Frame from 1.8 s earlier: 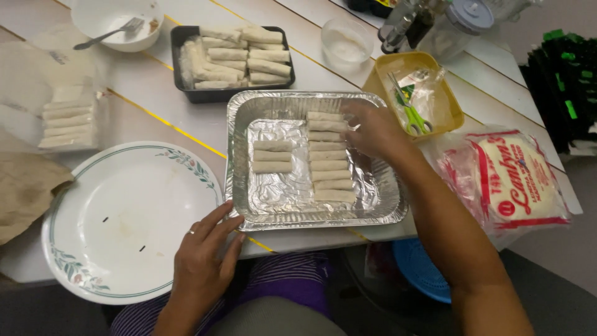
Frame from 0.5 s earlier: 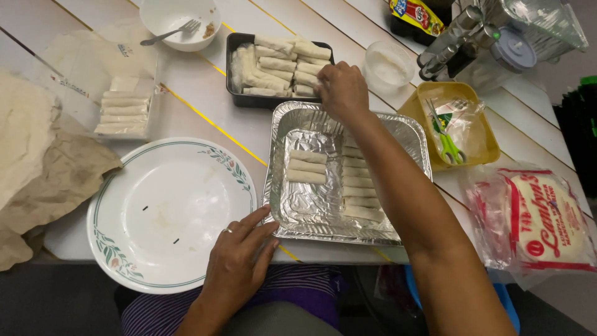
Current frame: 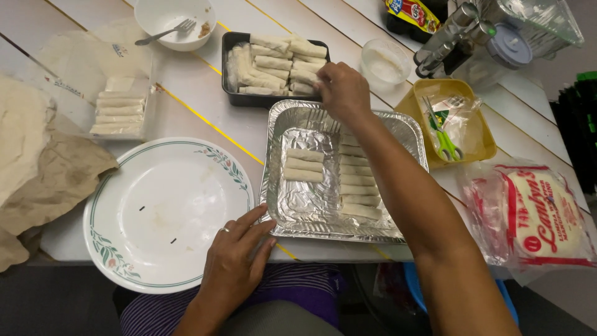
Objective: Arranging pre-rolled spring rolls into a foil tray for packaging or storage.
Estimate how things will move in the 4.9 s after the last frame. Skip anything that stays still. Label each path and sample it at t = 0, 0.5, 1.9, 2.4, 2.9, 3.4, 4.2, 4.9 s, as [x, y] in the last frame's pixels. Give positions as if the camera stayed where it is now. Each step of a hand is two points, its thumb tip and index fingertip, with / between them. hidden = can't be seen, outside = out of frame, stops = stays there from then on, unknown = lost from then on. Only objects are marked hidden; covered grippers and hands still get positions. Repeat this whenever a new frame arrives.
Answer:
white spring roll: [305, 77] [315, 76] [355, 151] stops
right hand: [317, 84]/[320, 78] [321, 86]/[323, 79] [364, 155]/[363, 148] [399, 148]/[399, 125] [401, 150]/[398, 133] [437, 166]/[442, 156] [447, 182]/[426, 175] [393, 127]/[398, 114]

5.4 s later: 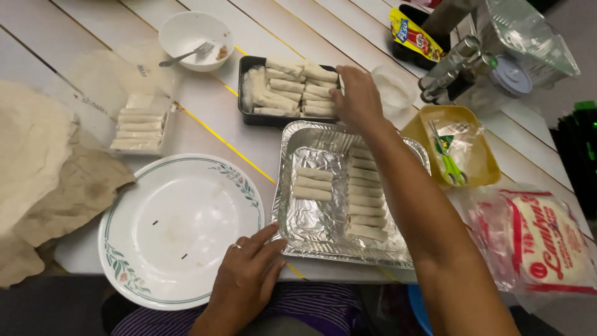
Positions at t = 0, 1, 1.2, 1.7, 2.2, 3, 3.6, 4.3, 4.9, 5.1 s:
white spring roll: [321, 74] [323, 72] [360, 125] [368, 183] [362, 184] stops
right hand: [332, 89]/[338, 69] [334, 80]/[333, 66] [366, 134]/[364, 116] [376, 189]/[379, 181] [370, 188]/[374, 182] [404, 196]/[411, 167] [359, 121]/[362, 105] [333, 89]/[338, 77] [315, 70]/[320, 71] [314, 73]/[322, 70]

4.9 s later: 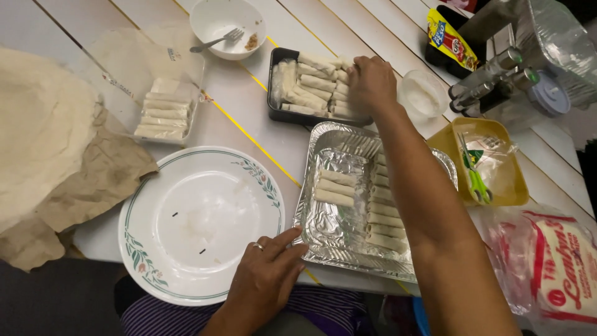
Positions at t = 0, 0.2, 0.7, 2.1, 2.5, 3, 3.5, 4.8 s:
white spring roll: [346, 64] [347, 66] [358, 60] [385, 202] stops
left hand: [299, 263]/[305, 249] [298, 263]/[305, 248] [300, 265]/[305, 248] [313, 267]/[318, 251] [312, 268]/[317, 250] [313, 267]/[318, 249] [311, 266]/[317, 249] [304, 267]/[310, 250]
right hand: [351, 69]/[354, 69] [348, 71]/[356, 69] [363, 65]/[366, 61] [405, 208]/[406, 209] [406, 219]/[419, 194] [420, 229]/[433, 199] [409, 214]/[416, 191] [350, 86]/[359, 83]

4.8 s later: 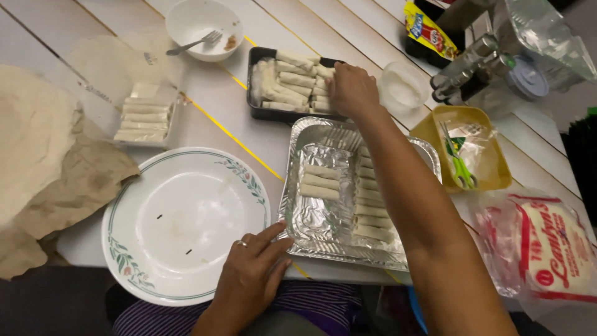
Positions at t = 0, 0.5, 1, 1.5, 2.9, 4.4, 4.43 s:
white spring roll: [326, 72] [325, 73] [342, 69] [376, 202] stops
right hand: [328, 79]/[337, 76] [328, 76]/[334, 71] [347, 77]/[350, 70] [383, 209]/[383, 199] [400, 218]/[401, 188] [346, 99]/[348, 83] [343, 97]/[344, 82]

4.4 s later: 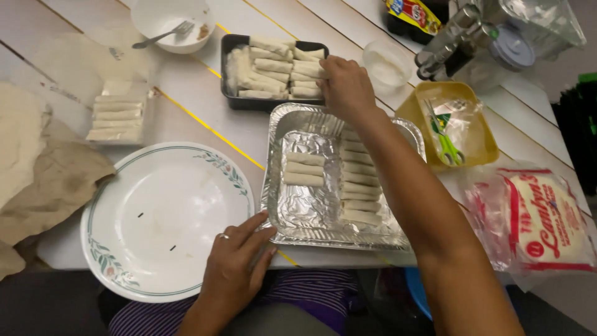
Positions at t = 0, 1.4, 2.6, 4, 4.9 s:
white spring roll: [310, 70] [361, 180] [361, 200] stops
right hand: [320, 80]/[320, 65] [373, 189]/[367, 180] [392, 212]/[398, 186] [394, 203]/[394, 180] [361, 130]/[360, 111]

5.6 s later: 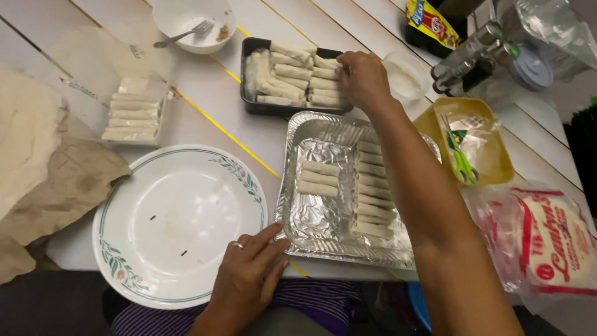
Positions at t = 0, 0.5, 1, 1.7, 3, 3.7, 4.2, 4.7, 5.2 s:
white spring roll: [326, 74] [321, 73] [319, 66] [345, 53] [318, 158] [327, 160] stops
right hand: [341, 70]/[339, 62] [325, 69]/[320, 68] [328, 69]/[323, 71] [342, 56]/[350, 59] [319, 158]/[318, 159] [369, 150]/[357, 141] [436, 151]/[431, 146] [424, 154]/[422, 146] [400, 140]/[398, 129]

